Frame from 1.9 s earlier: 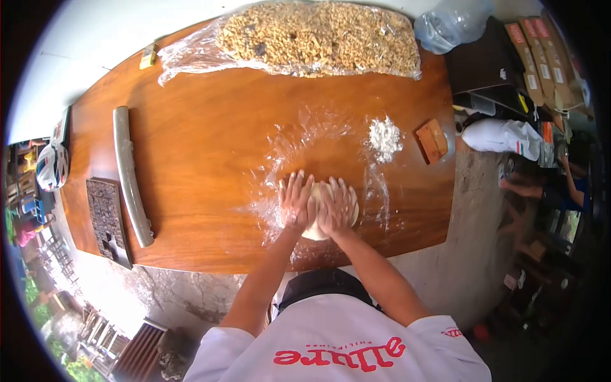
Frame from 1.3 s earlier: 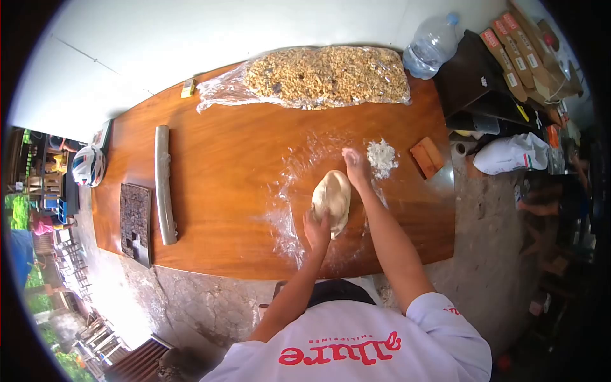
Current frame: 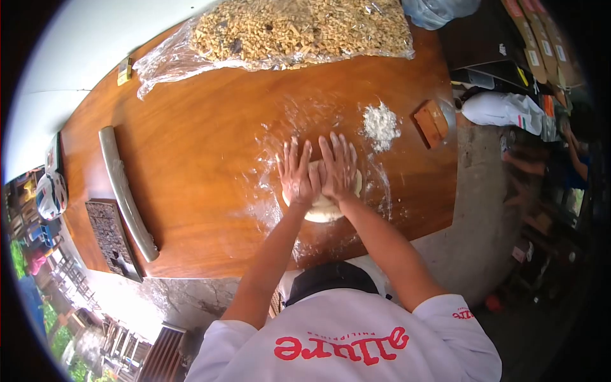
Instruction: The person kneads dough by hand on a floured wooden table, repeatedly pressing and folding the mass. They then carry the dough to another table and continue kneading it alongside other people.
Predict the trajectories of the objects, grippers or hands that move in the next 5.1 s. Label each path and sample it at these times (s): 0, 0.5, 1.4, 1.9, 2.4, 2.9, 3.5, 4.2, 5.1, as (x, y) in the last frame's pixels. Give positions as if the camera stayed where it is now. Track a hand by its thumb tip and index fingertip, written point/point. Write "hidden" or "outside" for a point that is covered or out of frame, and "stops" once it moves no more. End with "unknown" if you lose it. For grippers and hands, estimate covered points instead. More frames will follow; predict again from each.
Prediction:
pale dough ball: (323, 191) (330, 180) (322, 228) (321, 165) (330, 185) (322, 234) (328, 210) (328, 194) (337, 232)
left hand: (313, 163)/(308, 142) (313, 189)/(306, 172) (316, 225)/(310, 206) (291, 132)/(281, 117) (322, 220)/(318, 205) (315, 212)/(313, 204) (312, 191)/(309, 174) (314, 230)/(308, 213) (337, 235)/(332, 216)
right hand: (321, 161)/(323, 138) (350, 109)/(340, 103) (320, 227)/(322, 207) (302, 118)/(307, 95) (330, 164)/(335, 146) (329, 240)/(332, 227) (312, 187)/(324, 162) (320, 170)/(316, 159) (339, 237)/(342, 218)

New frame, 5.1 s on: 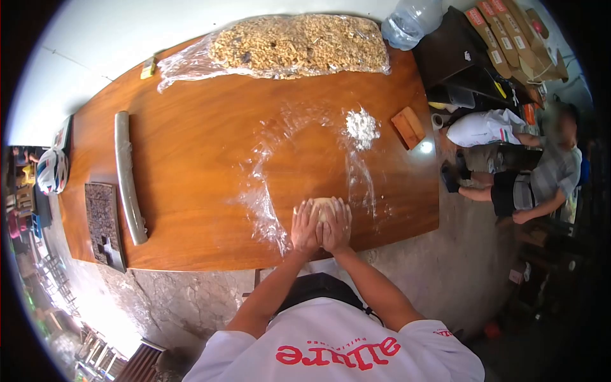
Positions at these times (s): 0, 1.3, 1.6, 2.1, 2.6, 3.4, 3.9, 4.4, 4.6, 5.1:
pale dough ball: (322, 218) (320, 205) (319, 210) (310, 170) (320, 181) (314, 216) (315, 176) (320, 176) (323, 186) (327, 213)
left hand: (322, 222)/(318, 204) (309, 194)/(305, 185) (312, 212)/(309, 202) (317, 131)/(303, 116) (323, 180)/(306, 168) (307, 222)/(305, 215) (320, 153)/(312, 135) (322, 166)/(316, 151) (336, 199)/(321, 173) (332, 245)/(337, 222)
right hand: (324, 222)/(327, 203) (310, 231)/(313, 219) (312, 212)/(321, 195) (312, 139)/(318, 122) (341, 148)/(341, 140) (310, 215)/(313, 197) (317, 146)/(319, 132) (370, 126)/(366, 123) (397, 106)/(393, 107) (360, 173)/(357, 163)

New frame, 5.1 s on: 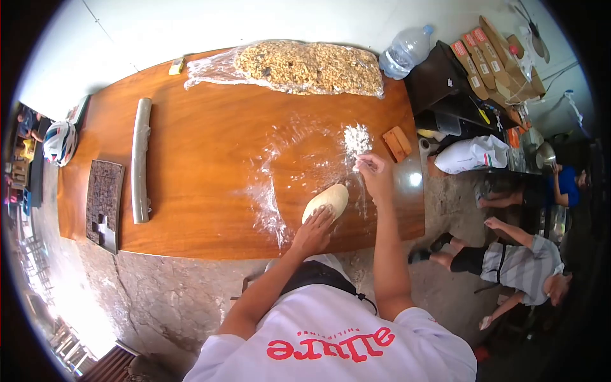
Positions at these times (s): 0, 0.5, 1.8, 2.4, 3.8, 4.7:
pale dough ball: (326, 205) (318, 195) (318, 190) (316, 192) (313, 204) (313, 147)
left hand: (328, 235)/(333, 213) (321, 206)/(315, 188) (313, 179)/(310, 169) (318, 197)/(316, 183) (307, 194)/(307, 188) (301, 126)/(298, 123)
right hand: (356, 163)/(354, 156) (317, 192)/(324, 178) (312, 222)/(311, 204) (317, 193)/(322, 178) (314, 181)/(315, 179) (313, 102)/(310, 100)

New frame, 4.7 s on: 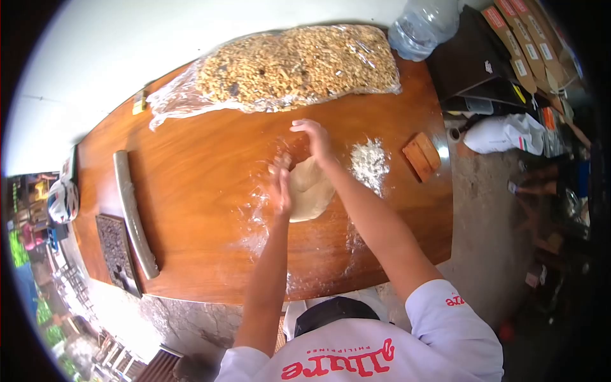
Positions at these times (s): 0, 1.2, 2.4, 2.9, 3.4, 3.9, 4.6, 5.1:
pale dough ball: (307, 190) (320, 249) (318, 248) (319, 242) (308, 182) (342, 260) (358, 216) (319, 244)
left hand: (286, 169)/(285, 156) (321, 256)/(320, 235) (317, 232)/(318, 222) (313, 241)/(310, 221) (284, 157)/(279, 144) (349, 276)/(348, 253) (340, 192)/(335, 174) (282, 268)/(281, 259)
right hand: (300, 126)/(296, 120) (317, 258)/(320, 242) (327, 261)/(328, 248) (316, 237)/(315, 217) (299, 137)/(302, 123) (352, 266)/(354, 251) (351, 186)/(359, 167) (300, 214)/(288, 205)

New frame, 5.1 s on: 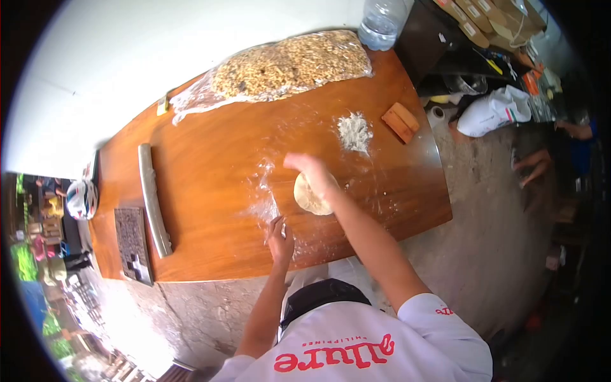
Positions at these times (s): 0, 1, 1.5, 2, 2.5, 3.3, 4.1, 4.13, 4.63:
pale dough ball: (315, 192) (309, 199) (300, 163) (319, 209) (320, 194) (307, 182) (320, 212) (319, 207) (310, 154)
left hand: (286, 225)/(284, 216) (304, 187)/(289, 172) (286, 136)/(278, 128) (308, 233)/(300, 219) (312, 186)/(308, 170) (279, 217)/(281, 210) (310, 220)/(300, 205) (309, 213)/(299, 198) (270, 142)/(274, 138)
right hand: (296, 161)/(287, 161) (310, 187)/(318, 169) (288, 128)/(289, 113) (307, 228)/(299, 211) (327, 184)/(339, 171) (274, 195)/(270, 181) (318, 223)/(329, 203) (318, 215)/(328, 194) (289, 117)/(294, 102)

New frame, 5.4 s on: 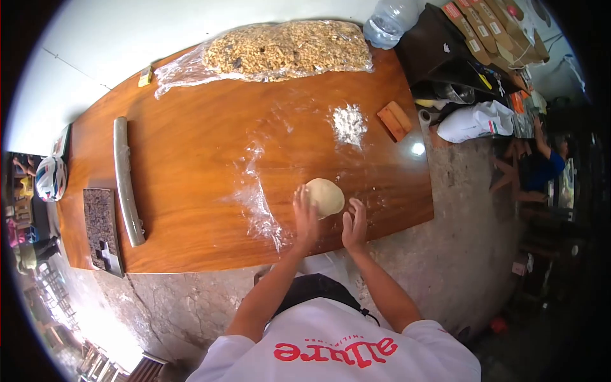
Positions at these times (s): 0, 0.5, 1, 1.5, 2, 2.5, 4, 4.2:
pale dough ball: (323, 198) (321, 170) (305, 186) (316, 211) (322, 185) (286, 174) (279, 159) (290, 185)
left hand: (318, 203)/(310, 189) (276, 199)/(279, 197) (317, 173)/(316, 161) (345, 222)/(347, 206) (327, 142)/(325, 133) (257, 214)/(257, 210) (258, 215)/(254, 211) (265, 198)/(260, 191)
right hand: (342, 213)/(344, 203) (327, 133)/(324, 139) (278, 227)/(272, 220) (363, 210)/(359, 206) (336, 202)/(347, 189) (266, 182)/(259, 167) (271, 180)/(260, 165) (314, 228)/(303, 219)

